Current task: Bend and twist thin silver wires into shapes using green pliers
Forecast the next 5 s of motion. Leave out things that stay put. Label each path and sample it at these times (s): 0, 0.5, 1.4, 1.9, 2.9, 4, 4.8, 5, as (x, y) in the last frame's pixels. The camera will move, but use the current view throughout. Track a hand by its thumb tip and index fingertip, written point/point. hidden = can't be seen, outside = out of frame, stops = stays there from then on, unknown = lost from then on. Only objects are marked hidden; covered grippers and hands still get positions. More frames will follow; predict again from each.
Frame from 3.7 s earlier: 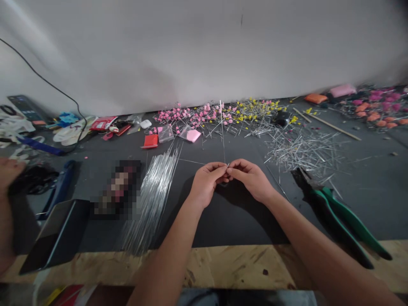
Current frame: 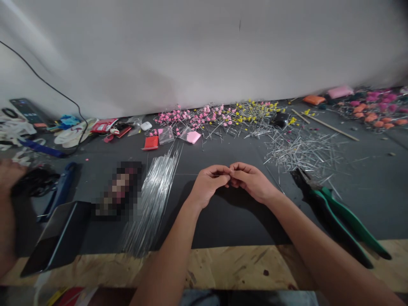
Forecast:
thin silver wire: (230, 174) (231, 174) (224, 166) stops
left hand: (230, 178)/(231, 173) (230, 176)/(231, 173) (225, 168)/(224, 166) stops

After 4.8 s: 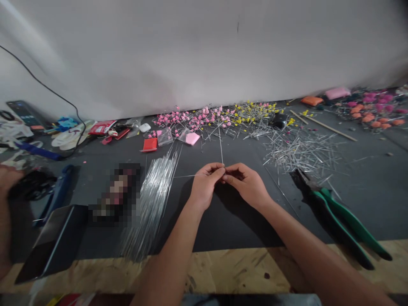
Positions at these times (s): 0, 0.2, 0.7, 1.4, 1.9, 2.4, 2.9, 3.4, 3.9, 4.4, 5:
thin silver wire: (224, 168) (225, 169) (227, 171) (227, 171) (229, 172) (233, 175) (230, 171) (224, 170) stops
left hand: (225, 169)/(223, 167) (225, 170)/(224, 167) (228, 172)/(227, 170) (228, 173)/(227, 171) (229, 174)/(229, 171) (234, 178)/(233, 175) (231, 175)/(230, 173) (225, 171)/(224, 170) (224, 172)/(223, 170) (225, 172)/(224, 170) (226, 170)/(226, 167)
right hand: (225, 177)/(224, 173) (226, 177)/(225, 174) (228, 176)/(229, 178) (229, 175)/(230, 179) (230, 172)/(232, 180) (233, 178)/(232, 183) (232, 174)/(230, 169) (227, 176)/(225, 170) (224, 178)/(226, 173) (226, 176)/(227, 180) (228, 173)/(227, 174)

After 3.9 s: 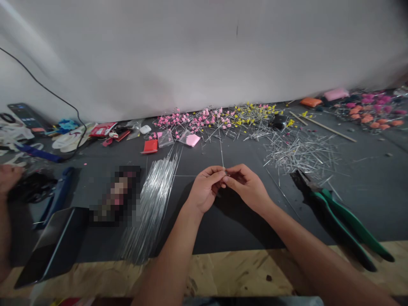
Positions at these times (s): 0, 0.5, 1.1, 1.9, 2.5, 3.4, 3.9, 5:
right hand: (225, 180)/(226, 174) (227, 178)/(228, 181) (229, 175)/(228, 175) (230, 174)/(230, 178) (231, 171)/(237, 184) (228, 178)/(226, 174) (227, 178)/(228, 175) (228, 175)/(227, 173)

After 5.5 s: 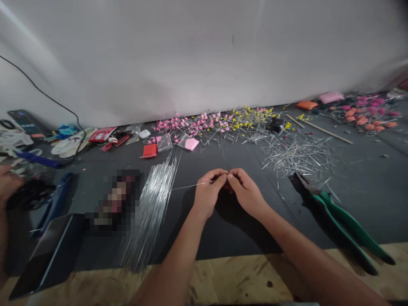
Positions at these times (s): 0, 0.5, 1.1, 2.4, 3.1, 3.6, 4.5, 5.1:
left hand: (227, 176)/(227, 174) (229, 178)/(230, 176) (232, 180)/(234, 179) (223, 176)/(221, 173) (226, 177)/(224, 174) (228, 181)/(228, 179) (223, 175)/(222, 173) (228, 178)/(226, 174)

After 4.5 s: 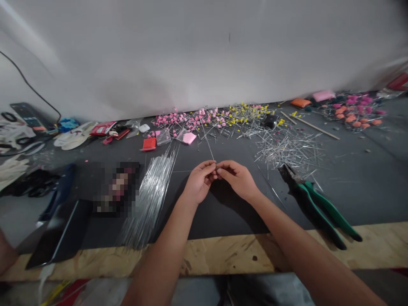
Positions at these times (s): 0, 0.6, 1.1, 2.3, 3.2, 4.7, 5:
thin silver wire: (215, 165) (218, 166) (219, 167) (257, 214) (231, 211) (225, 213) (228, 216)
green-handled pliers: (310, 197) (310, 197) (310, 197) (310, 197) (306, 198) (283, 225) (271, 206)
left hand: (216, 166)/(215, 164) (220, 168)/(219, 165) (220, 168)/(220, 165) (256, 214)/(256, 209) (236, 207)/(237, 206) (225, 209)/(226, 211) (228, 213)/(230, 214)
right hand: (220, 171)/(216, 168) (220, 170)/(221, 171) (221, 168)/(223, 172) (265, 219)/(259, 222) (297, 193)/(294, 190) (285, 247)/(275, 232) (275, 226)/(274, 215)

